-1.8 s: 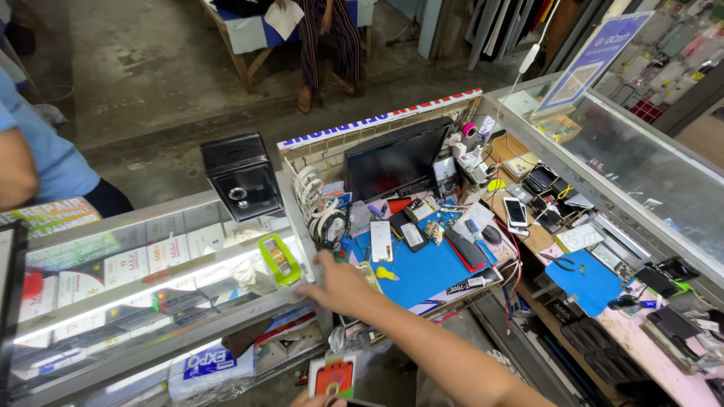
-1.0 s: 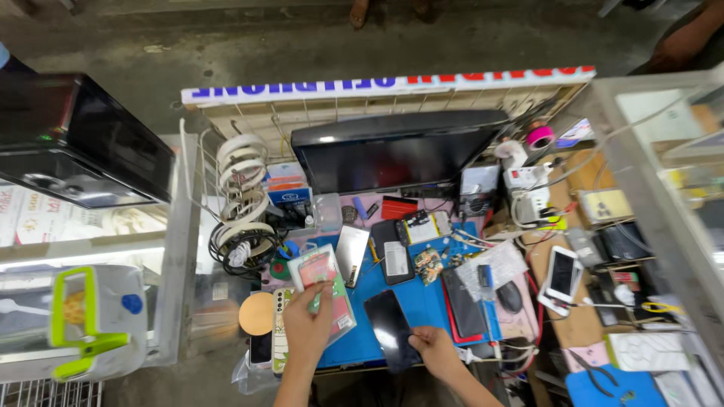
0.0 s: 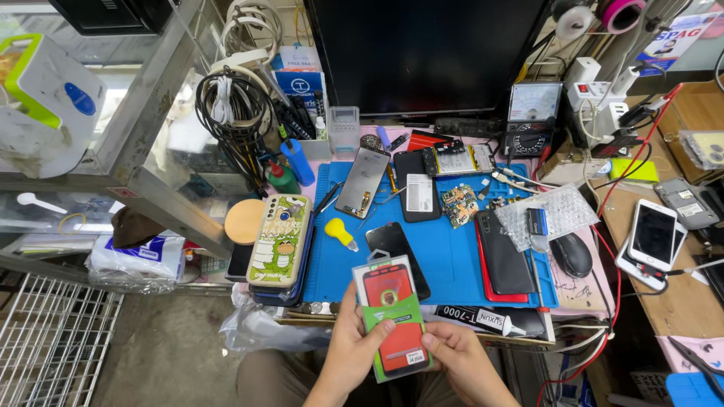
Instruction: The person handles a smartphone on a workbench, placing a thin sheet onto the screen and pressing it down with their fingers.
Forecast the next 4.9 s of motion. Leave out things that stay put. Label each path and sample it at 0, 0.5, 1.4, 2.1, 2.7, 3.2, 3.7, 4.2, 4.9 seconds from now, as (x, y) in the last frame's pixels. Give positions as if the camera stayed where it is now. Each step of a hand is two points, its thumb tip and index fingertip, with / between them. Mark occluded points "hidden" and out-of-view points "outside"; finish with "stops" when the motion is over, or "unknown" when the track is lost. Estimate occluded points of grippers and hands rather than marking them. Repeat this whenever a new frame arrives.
black smartphone: (398, 256) (398, 256) (398, 256) (398, 256) (398, 256) (409, 268) (404, 282) (397, 275) (418, 276)
green and white screen protector package: (391, 317) (410, 339) (423, 368) (513, 337) (545, 231) stops
black-edged clear screen protector: hidden hidden hidden (329, 295) (403, 305) (452, 293) (439, 278) (425, 261) (420, 314)
orange backing sheet: hidden hidden hidden (331, 296) (405, 305) (453, 293) (440, 278) (425, 262) (420, 315)
left hand: (386, 319)/(359, 275) (393, 339)/(380, 302) (385, 352)/(387, 320) (273, 286)/(270, 272) (378, 273)/(380, 262) (383, 238)/(384, 223) (382, 288)/(366, 259) (392, 305)/(366, 270) (387, 303)/(388, 303)
right hand: (427, 336)/(410, 332) (447, 350)/(400, 331) (442, 368)/(415, 345) (533, 347)/(491, 326) (451, 339)/(466, 273) (434, 319)/(437, 300) (436, 311)/(446, 289) (432, 301)/(449, 254) (440, 363)/(432, 283)

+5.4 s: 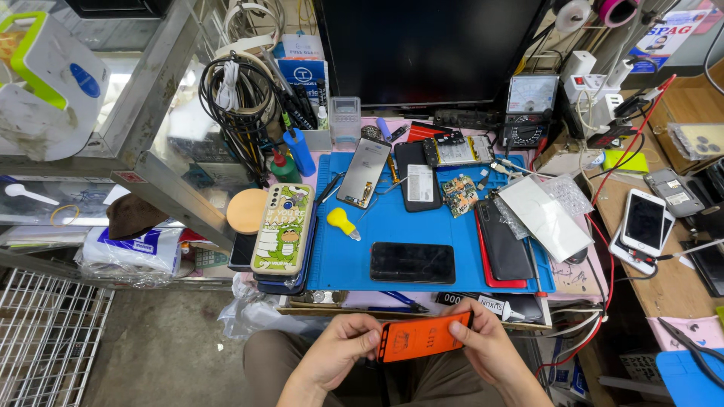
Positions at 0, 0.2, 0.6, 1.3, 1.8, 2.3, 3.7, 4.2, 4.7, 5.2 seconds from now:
black-edged clear screen protector: (425, 337) (422, 375) (419, 356) (407, 337) (414, 262) (422, 231) (408, 257) stops
orange backing sheet: (425, 337) (422, 380) (443, 371) (452, 405) stops
left hand: (376, 334)/(381, 335) (408, 359)/(414, 358) (414, 394)/(416, 318) (374, 365)/(390, 314) (372, 251)/(367, 233) (393, 259)/(386, 263) (380, 285)/(375, 216) stops
right hand: (453, 320)/(453, 318) (440, 366)/(444, 359) (437, 342)/(443, 337) (450, 391)/(458, 347) (444, 293)/(447, 257) (443, 264)/(451, 230) (431, 286)/(422, 233) (439, 285)/(432, 232) (440, 284)/(440, 240) (441, 284)/(440, 240)

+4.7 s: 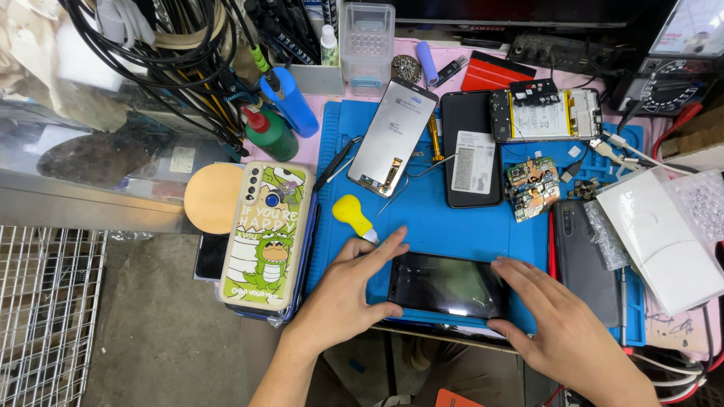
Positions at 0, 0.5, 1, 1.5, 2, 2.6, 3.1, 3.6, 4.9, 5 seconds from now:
left hand: (397, 320)/(404, 224) (398, 321)/(400, 223) (398, 321)/(400, 226) (388, 319)/(396, 231) (389, 318)/(396, 234) (392, 320)/(371, 218) (396, 317)/(376, 214) (405, 317)/(385, 211) stops
right hand: (490, 326)/(499, 264) (491, 326)/(499, 264) (490, 325)/(499, 263) (491, 324)/(500, 263) (490, 324)/(497, 265) (491, 324)/(499, 263) (493, 324)/(499, 252) (505, 330)/(510, 255) (509, 326)/(512, 250) (510, 326)/(510, 248)

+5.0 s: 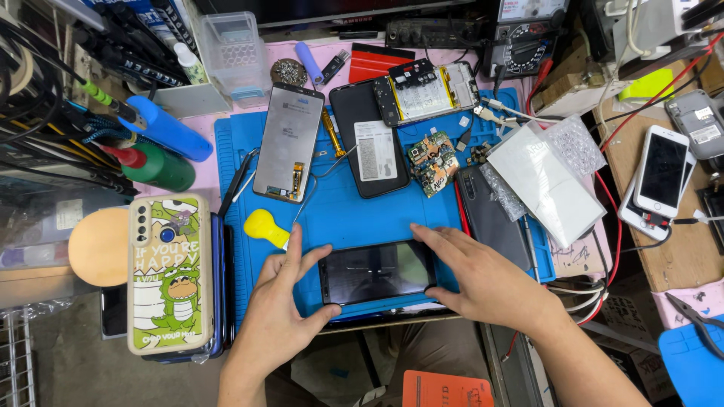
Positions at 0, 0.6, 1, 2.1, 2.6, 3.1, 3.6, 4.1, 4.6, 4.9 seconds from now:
left hand: (338, 313)/(291, 222) (338, 315)/(301, 220) (343, 315)/(311, 225) stops
right hand: (432, 297)/(415, 225) (441, 273)/(425, 225) (439, 251)/(433, 239) (421, 305)/(414, 238) (423, 301)/(415, 240) (424, 302)/(417, 240) (430, 303)/(413, 236) (430, 300)/(417, 240) (441, 304)/(425, 230) (437, 303)/(418, 229)

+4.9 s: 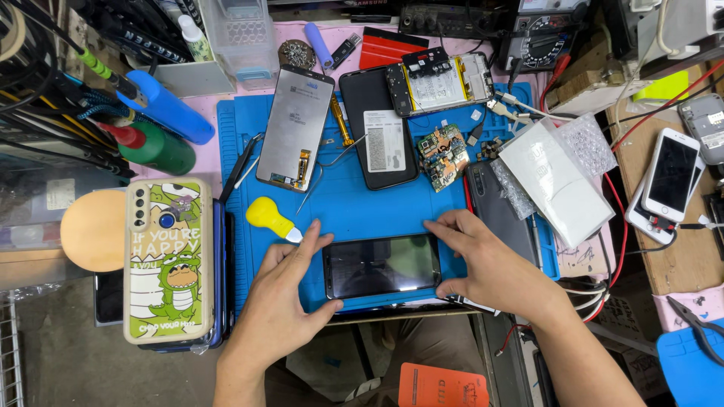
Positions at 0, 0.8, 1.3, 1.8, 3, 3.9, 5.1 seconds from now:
black smartphone: (381, 266) (384, 287) (391, 311) (399, 321) (400, 319) (379, 259) (375, 265)
black-edged clear screen protector: (381, 266) (385, 290) (392, 315) (400, 324) (400, 318) (380, 256) (380, 256)
left hand: (337, 310)/(312, 217) (332, 333)/(282, 240) (333, 370)/(263, 263) (338, 379)/(268, 270) (343, 374)/(312, 282) (345, 303)/(329, 212) (346, 300)/(331, 240)
right hand: (439, 299)/(423, 222) (450, 320)/(442, 245) (473, 356)/(462, 255) (480, 361)/(471, 263) (472, 349)/(476, 266) (442, 268)/(430, 218) (435, 232)/(435, 227)

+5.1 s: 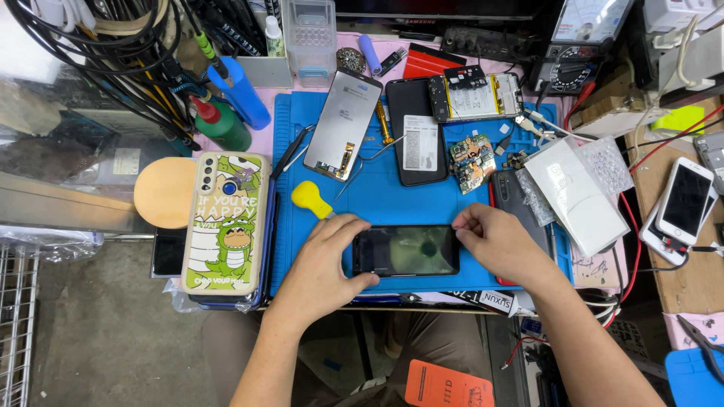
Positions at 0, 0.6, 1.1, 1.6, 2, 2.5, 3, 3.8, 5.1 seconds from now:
left hand: (374, 284)/(366, 228) (374, 284)/(366, 227) (373, 285)/(365, 228) (369, 287)/(366, 224) (369, 287)/(366, 224) (368, 287)/(366, 227) (369, 289)/(366, 227) (363, 288)/(364, 224) (367, 288)/(363, 250)
right hand: (459, 233)/(458, 229) (464, 235)/(460, 228) (454, 293)/(444, 223) (452, 288)/(442, 224) (452, 287)/(445, 225) (452, 285)/(446, 227) (451, 286)/(442, 223) (453, 288)/(443, 224) (455, 284)/(455, 227)

